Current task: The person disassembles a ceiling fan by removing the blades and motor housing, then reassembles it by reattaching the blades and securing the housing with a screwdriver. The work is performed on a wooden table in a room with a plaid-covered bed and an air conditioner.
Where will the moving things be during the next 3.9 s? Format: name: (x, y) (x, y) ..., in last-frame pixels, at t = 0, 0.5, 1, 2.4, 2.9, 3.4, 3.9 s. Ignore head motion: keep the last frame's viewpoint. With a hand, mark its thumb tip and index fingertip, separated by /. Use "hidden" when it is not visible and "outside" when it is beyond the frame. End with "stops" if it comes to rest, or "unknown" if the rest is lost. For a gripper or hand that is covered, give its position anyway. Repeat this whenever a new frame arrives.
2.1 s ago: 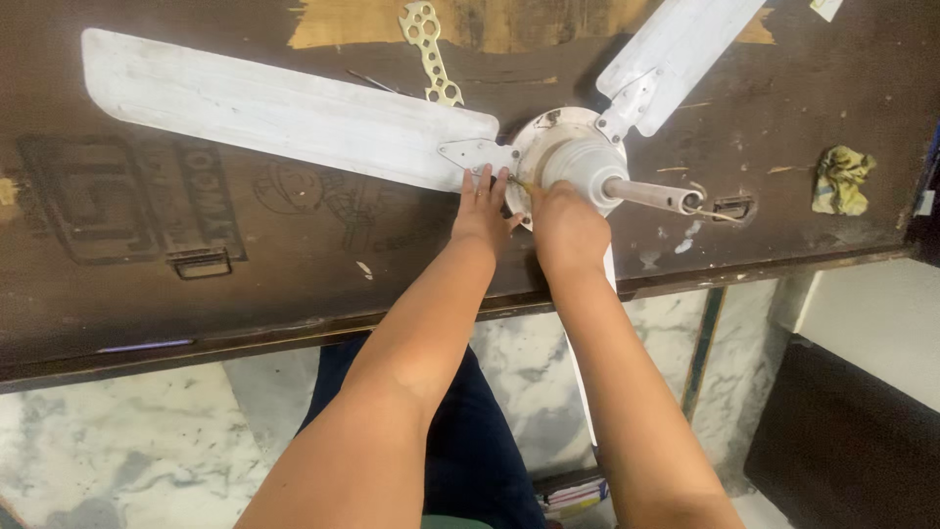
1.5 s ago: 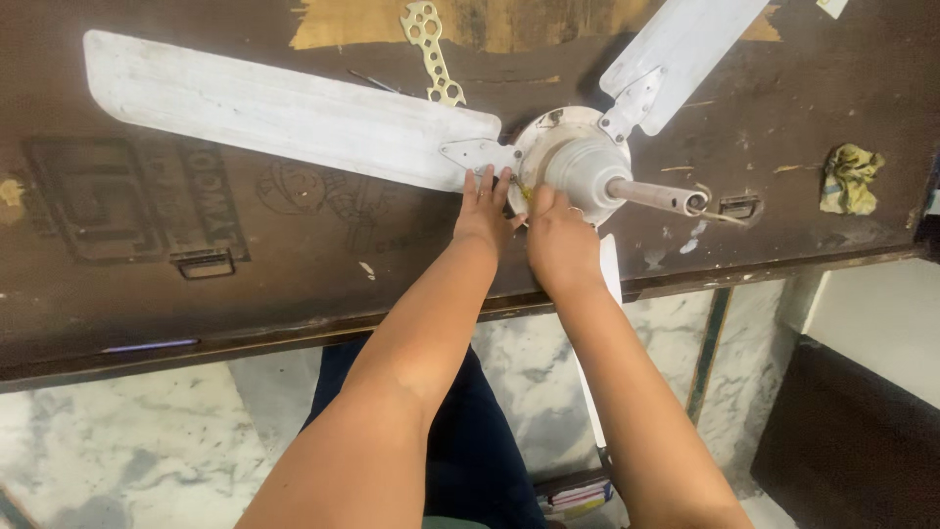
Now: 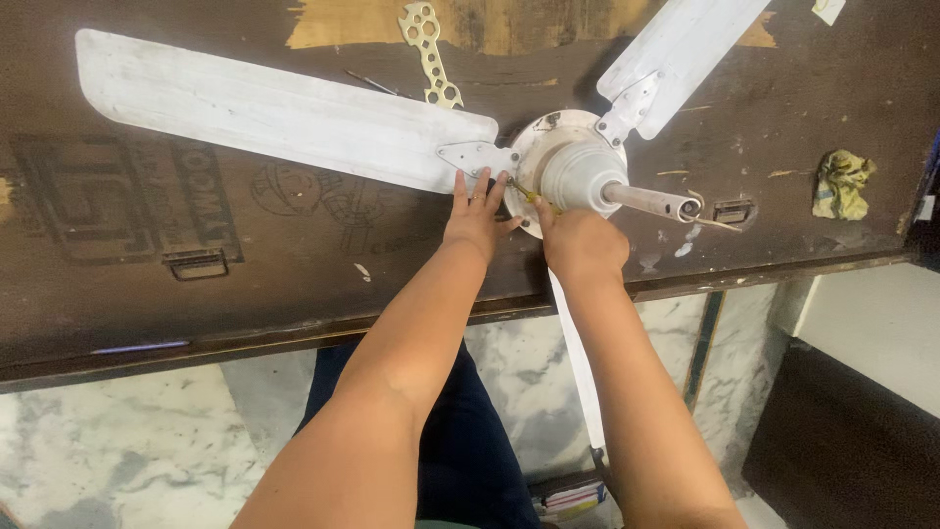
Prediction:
yellow-handled screwdriver: (535, 198) (527, 198) (535, 193) (530, 184) (523, 201) (554, 202) (487, 252)
left hand: (472, 253)/(516, 220) (492, 240)/(526, 215) (501, 236)/(528, 215) (439, 268)/(494, 239) (370, 304)/(413, 270) (346, 331)/(383, 300) (336, 338)/(372, 304)
right hand: (540, 200)/(563, 240) (529, 218)/(537, 199) (531, 204)/(557, 188) (531, 174)/(532, 182) (528, 200)/(530, 195) (567, 201)/(553, 198) (493, 254)/(498, 237)

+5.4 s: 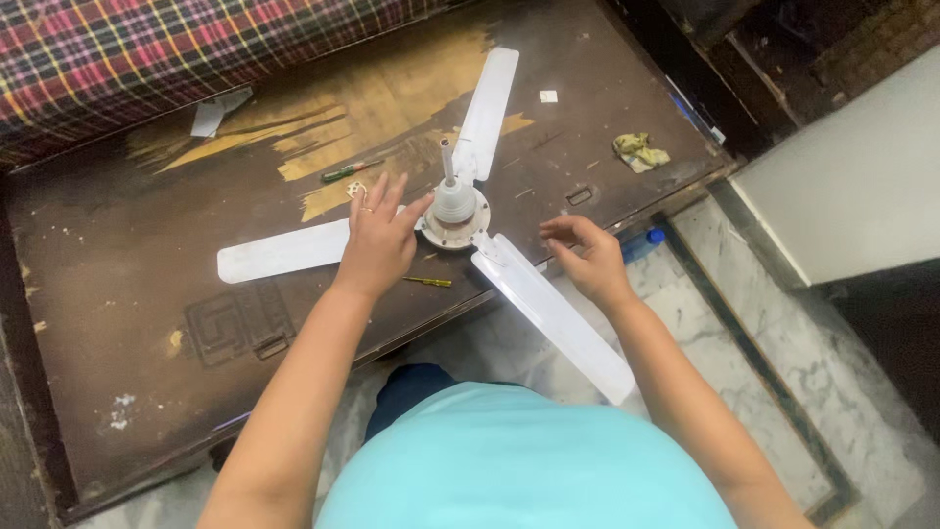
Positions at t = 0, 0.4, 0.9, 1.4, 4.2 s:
white three-blade ceiling fan: (454, 216) (454, 216) (454, 216) (463, 218) outside
left hand: (409, 233)/(428, 200) (392, 272)/(407, 244) (392, 243)/(406, 222) (408, 318)/(412, 291) outside
right hand: (554, 245)/(549, 228) (547, 258)/(542, 250) (503, 205)/(499, 200) (448, 179)/(452, 183) unknown

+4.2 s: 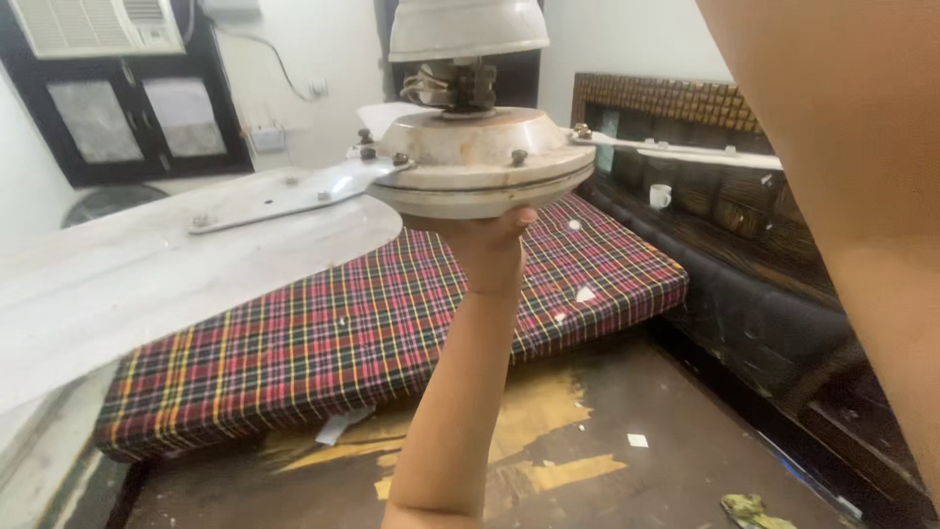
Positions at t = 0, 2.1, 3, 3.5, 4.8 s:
white three-blade ceiling fan: (477, 159) outside outside outside (373, 26)
left hand: (531, 205)/(413, 162) outside outside outside (373, 20)/(263, 16)

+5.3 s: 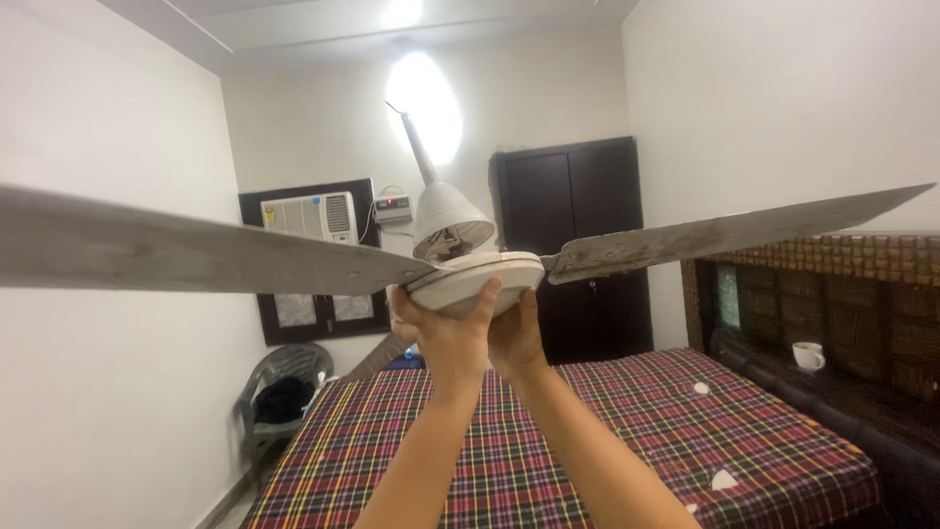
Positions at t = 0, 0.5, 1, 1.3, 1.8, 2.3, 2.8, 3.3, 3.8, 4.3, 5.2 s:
white three-blade ceiling fan: (474, 282) (454, 280) (467, 264) (480, 269) (478, 270) (487, 318) (493, 349) (475, 355) (468, 357) (467, 375) (513, 354)
left hand: (497, 286)/(390, 288) (462, 282)/(362, 290) (430, 268)/(372, 289) (453, 271)/(389, 288) (464, 276)/(388, 276) (480, 345)/(420, 308) (483, 375)/(436, 345) (461, 369)/(415, 353) (447, 367)/(405, 360) (434, 393)/(406, 384) (495, 389)/(441, 350)
right hand: (535, 285)/(489, 264) (515, 278)/(487, 262) (505, 257)/(538, 246) (528, 263)/(546, 256) (537, 276)/(536, 257) (558, 322)/(532, 287) (556, 350)/(538, 318) (524, 348)/(495, 329) (512, 346)/(489, 335) (515, 364)/(487, 352) (576, 360)/(568, 320)

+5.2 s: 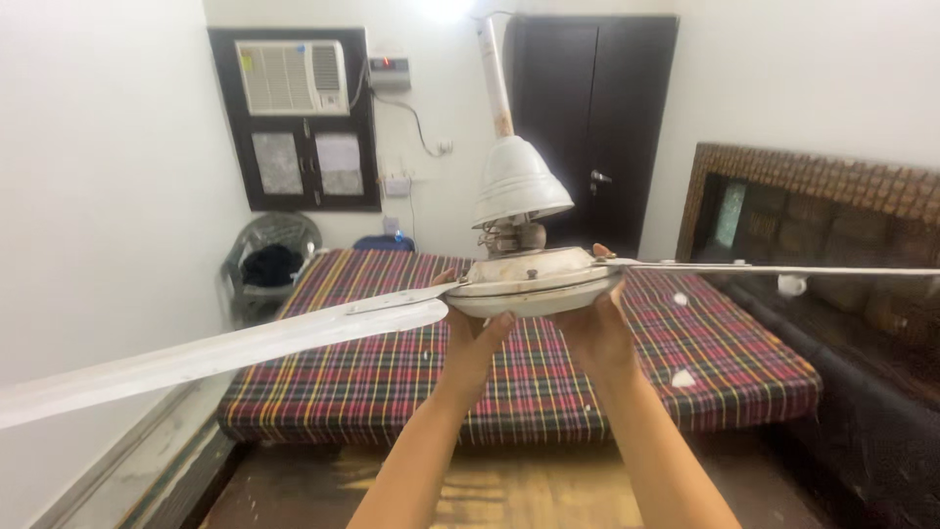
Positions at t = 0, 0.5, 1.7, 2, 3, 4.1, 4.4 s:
white three-blade ceiling fan: (532, 282) (568, 159) outside outside (605, 121) (568, 384) (570, 412)
left hand: (509, 319)/(448, 269) (540, 188)/(450, 155) outside outside (579, 135)/(489, 131) (533, 422)/(484, 367) (537, 433)/(510, 395)
right hand: (606, 295)/(596, 249) (688, 154)/(635, 119) outside outside (739, 101)/(647, 93) (660, 404)/(620, 346) (656, 432)/(618, 384)

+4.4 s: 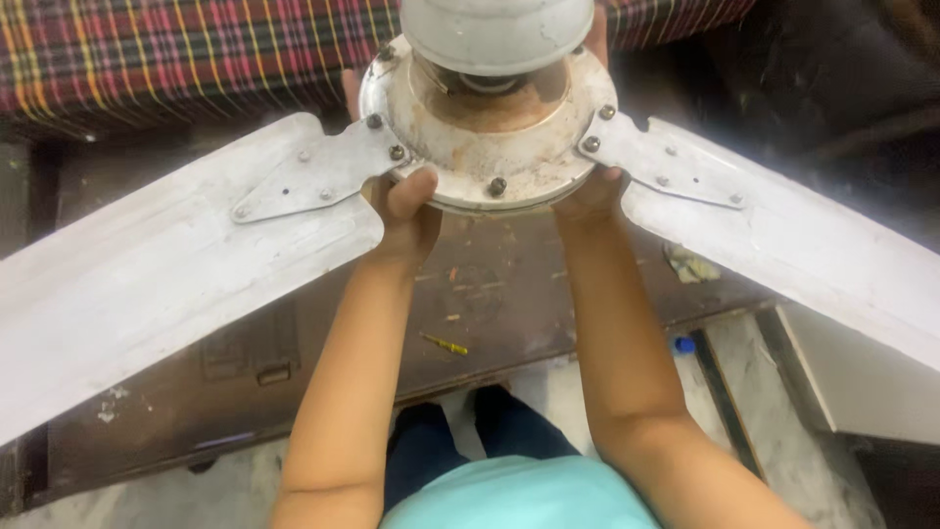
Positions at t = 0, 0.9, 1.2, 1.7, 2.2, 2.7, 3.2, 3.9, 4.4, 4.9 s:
white three-blade ceiling fan: (488, 125) (487, 197) (480, 188) (481, 194) (470, 206) (487, 162) (526, 135) (605, 172) outside (535, 133)
left hand: (429, 176)/(381, 91) (450, 229)/(413, 155) (451, 227)/(411, 163) (455, 232)/(416, 157) (451, 238)/(415, 162) (474, 188)/(427, 90) (501, 139)/(456, 58) (559, 132)/(529, 56) (593, 69)/outside (500, 183)/(476, 160)
right hand: (622, 162)/(573, 59) (561, 211)/(530, 193) (509, 304)/(502, 293) (564, 46)/outside (542, 97)/(543, 91) (620, 29)/(623, 23) unknown

